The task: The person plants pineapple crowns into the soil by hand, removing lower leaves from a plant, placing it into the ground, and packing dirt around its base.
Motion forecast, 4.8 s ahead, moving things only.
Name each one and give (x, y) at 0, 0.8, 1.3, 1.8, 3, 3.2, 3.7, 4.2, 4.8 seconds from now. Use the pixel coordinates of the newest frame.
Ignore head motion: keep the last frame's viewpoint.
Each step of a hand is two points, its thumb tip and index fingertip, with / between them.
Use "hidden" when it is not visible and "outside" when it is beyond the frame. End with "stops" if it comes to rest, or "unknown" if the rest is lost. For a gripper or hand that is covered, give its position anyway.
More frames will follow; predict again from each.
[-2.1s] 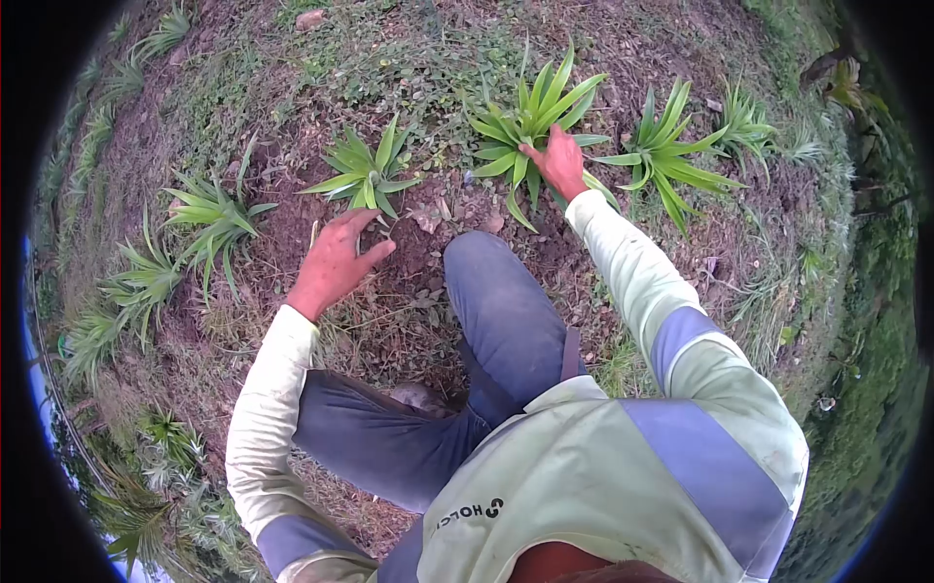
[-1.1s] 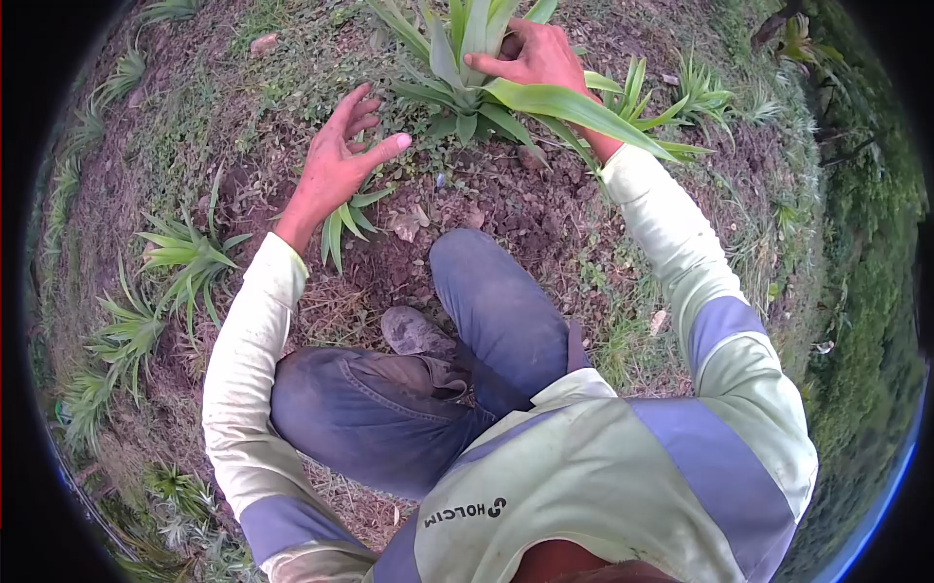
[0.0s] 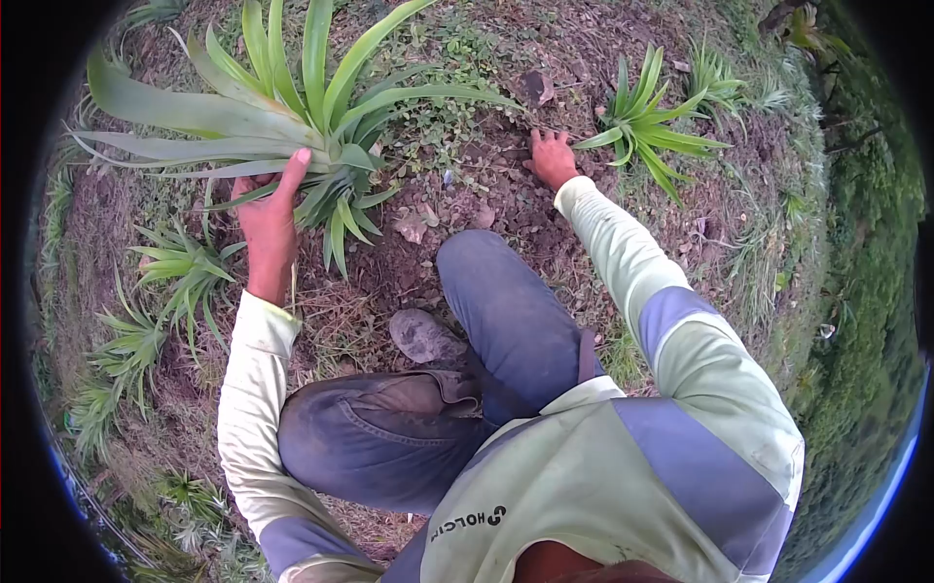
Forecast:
large pineapple crown: (309, 134) (288, 159) (281, 164) (277, 168) (288, 169) (289, 165) (303, 155) (313, 157) (306, 162)
small brown stone: (540, 157) (583, 261) hidden hidden hidden (609, 306) stops
left hand: (304, 152)/(283, 138) (270, 170)/(248, 159) (263, 182)/(242, 170) (250, 193)/(242, 183) (267, 186)/(241, 184) (268, 182)/(241, 180) (290, 178)/(263, 163) (300, 179)/(271, 163) (291, 182)/(265, 165)
right hand: (530, 159)/(541, 134) (582, 271)/(591, 249) (503, 154)/(512, 135) (491, 155)/(509, 148) (502, 169)/(511, 158) (510, 180)/(523, 175) (524, 192)/(537, 179) (549, 143)/(561, 119) (545, 110)/(557, 112)

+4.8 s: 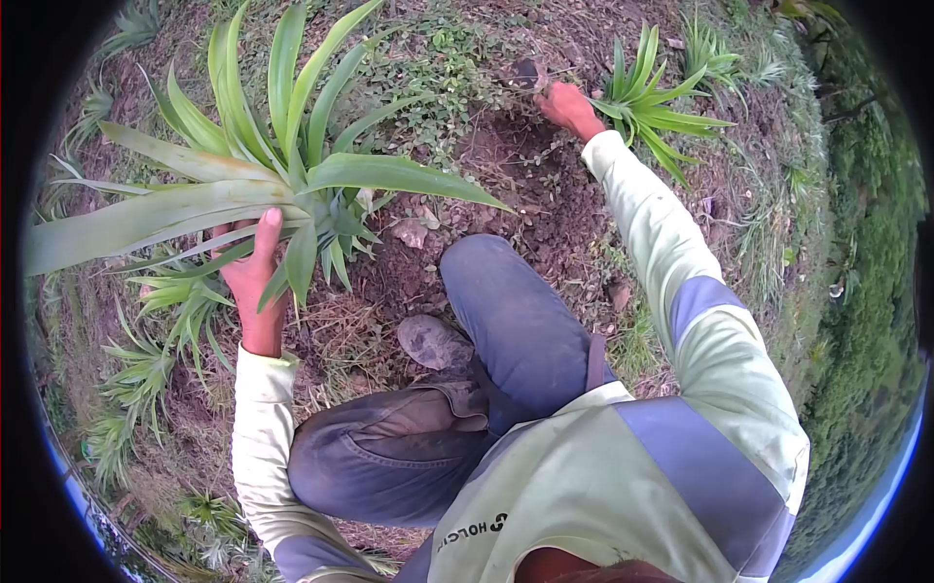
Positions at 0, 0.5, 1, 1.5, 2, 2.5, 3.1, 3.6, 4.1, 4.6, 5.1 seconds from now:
large pineapple crown: (287, 182) (287, 182) (289, 184) (289, 179) (287, 172) (298, 158) (295, 158) (302, 153) (351, 135) (408, 136) (461, 95)
thin leafy weed sprig: (537, 105) (527, 98) (552, 78) (608, 125) (797, 170) (726, 272) (615, 229) hidden hidden hidden hidden
left hand: (273, 208)/(246, 190) (277, 210)/(247, 190) (274, 210)/(241, 188) (273, 208)/(244, 187) (269, 200)/(249, 174) (274, 188)/(253, 167) (271, 185)/(250, 164) (275, 179)/(242, 155) (332, 165)/(304, 136) (393, 170)/(355, 130) (392, 143)/(391, 103)
right hand: (541, 98)/(553, 100) (520, 89)/(531, 101) (544, 57)/(558, 71) (603, 94)/(625, 115) (779, 108)/(786, 138) (730, 259)/(723, 273) (600, 209)/(592, 228) (661, 349)/(663, 368) (647, 399)/(658, 377) (505, 186)/(478, 180) (550, 160)/(522, 150)

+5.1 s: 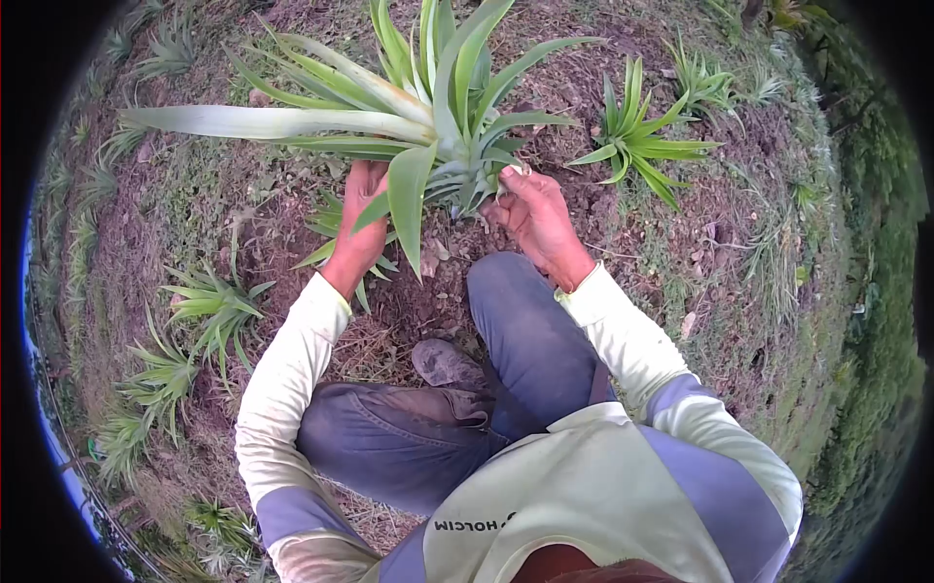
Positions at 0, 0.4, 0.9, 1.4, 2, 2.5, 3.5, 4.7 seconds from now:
large pineapple crown: (445, 131) (481, 106) (546, 76) (504, 117) (513, 140) (528, 155) (505, 134) (509, 168)
left hand: (399, 162)/(400, 140) (376, 171)/(391, 156) (492, 177)/(452, 125) (526, 147)/(503, 123) (534, 150)/(498, 120) (543, 182)/(516, 150) (515, 154)/(509, 142) (517, 185)/(505, 168)
right hand: (509, 171)/(491, 168) (528, 157)/(513, 150) (582, 139)/(573, 125) (532, 189)/(547, 165) (542, 226)/(555, 207) (532, 175)/(552, 137) (498, 151)/(502, 113) (506, 181)/(504, 141)

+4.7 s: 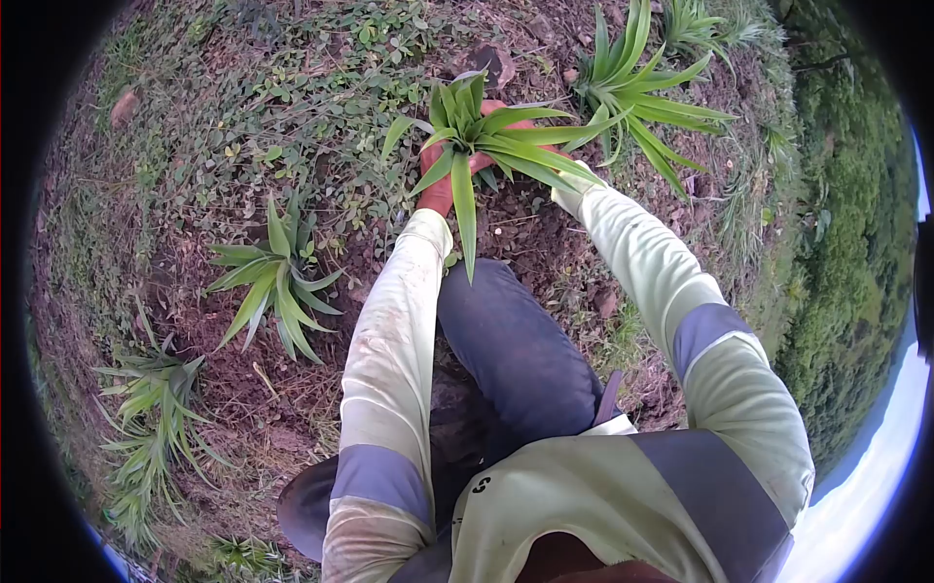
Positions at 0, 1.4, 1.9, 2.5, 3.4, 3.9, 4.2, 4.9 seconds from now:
left hand: (478, 154)/(460, 132) (492, 149)/(475, 138) (481, 148)/(472, 138) (486, 150)/(473, 144) (480, 150)/(471, 138) (484, 151)/(472, 149) stops
right hand: (472, 170)/(465, 106) (540, 231)/(581, 204) (505, 187)/(523, 157) (502, 194)/(520, 156) (490, 173)/(504, 144) (483, 167)/(495, 137) (504, 187)/(517, 150) (488, 197)/(499, 168)

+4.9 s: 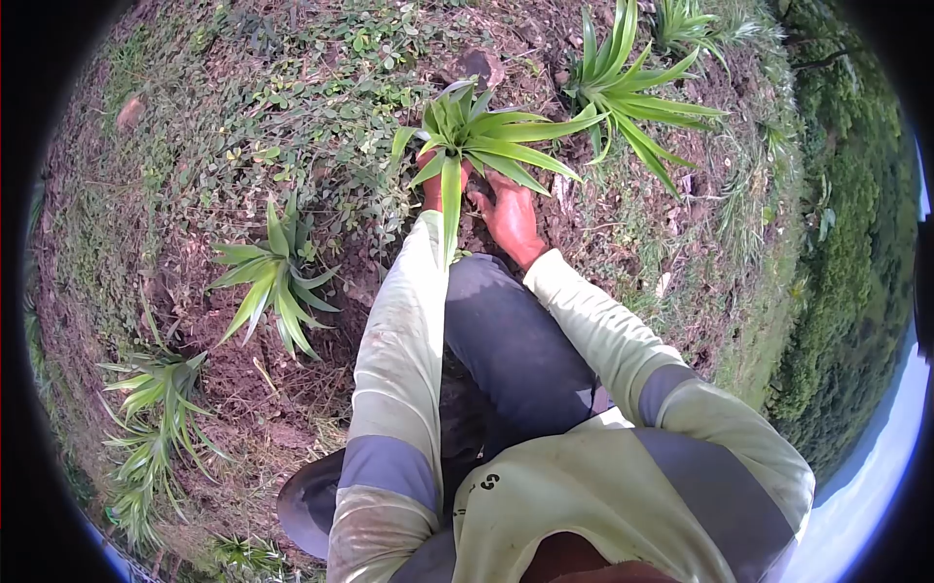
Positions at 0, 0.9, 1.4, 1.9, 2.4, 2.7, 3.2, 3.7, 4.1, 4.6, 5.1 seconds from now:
large pineapple crown: (458, 144) (460, 140) (461, 142) (461, 142) (461, 143) (465, 141) (469, 138) (474, 141) (472, 143) (471, 147) (480, 143)
left hand: (480, 151)/(468, 148) (478, 149)/(463, 150) (476, 151)/(463, 156) (473, 154)/(465, 149) (473, 155)/(467, 145) (465, 147)/(464, 136) (470, 148)/(463, 139) (465, 146)/(465, 138) (468, 151)/(463, 141) (475, 149)/(465, 145) (480, 151)/(457, 132)
right hand: (478, 197)/(489, 169) (472, 166)/(467, 160) (467, 184)/(466, 170) (503, 217)/(528, 183) (496, 255)/(517, 218) (499, 257)/(518, 221) (514, 264)/(522, 229) (525, 238)/(538, 206) (483, 195)/(517, 153) (482, 198)/(507, 174) (589, 113)/(586, 100)

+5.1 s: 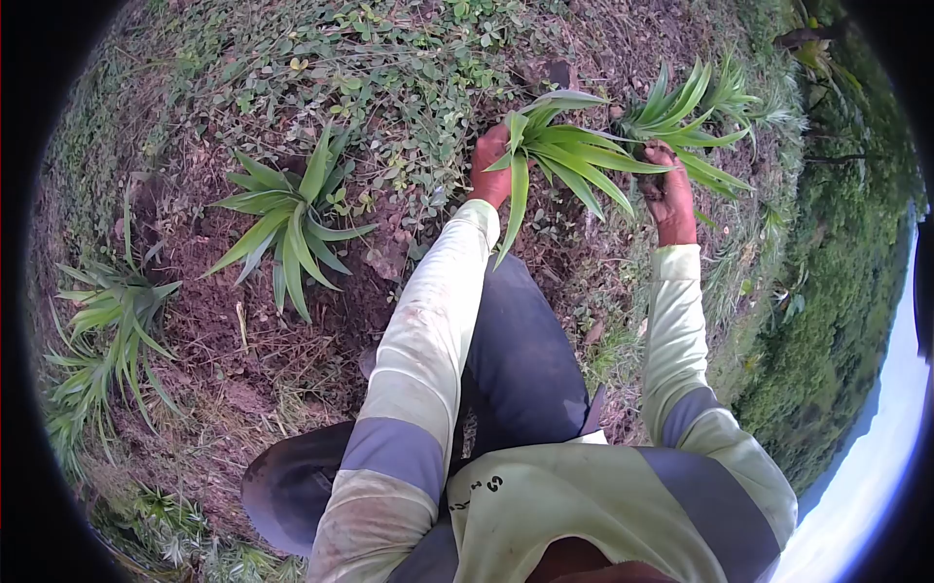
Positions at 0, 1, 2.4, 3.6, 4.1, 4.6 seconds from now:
large pineapple crown: (537, 147) (545, 144) (550, 149) stops
right hand: (652, 155)/(651, 142) (649, 109)/(645, 105) (619, 145)/(613, 138) (504, 122)/(497, 109) (516, 116)/(508, 109) (521, 119)/(512, 114)

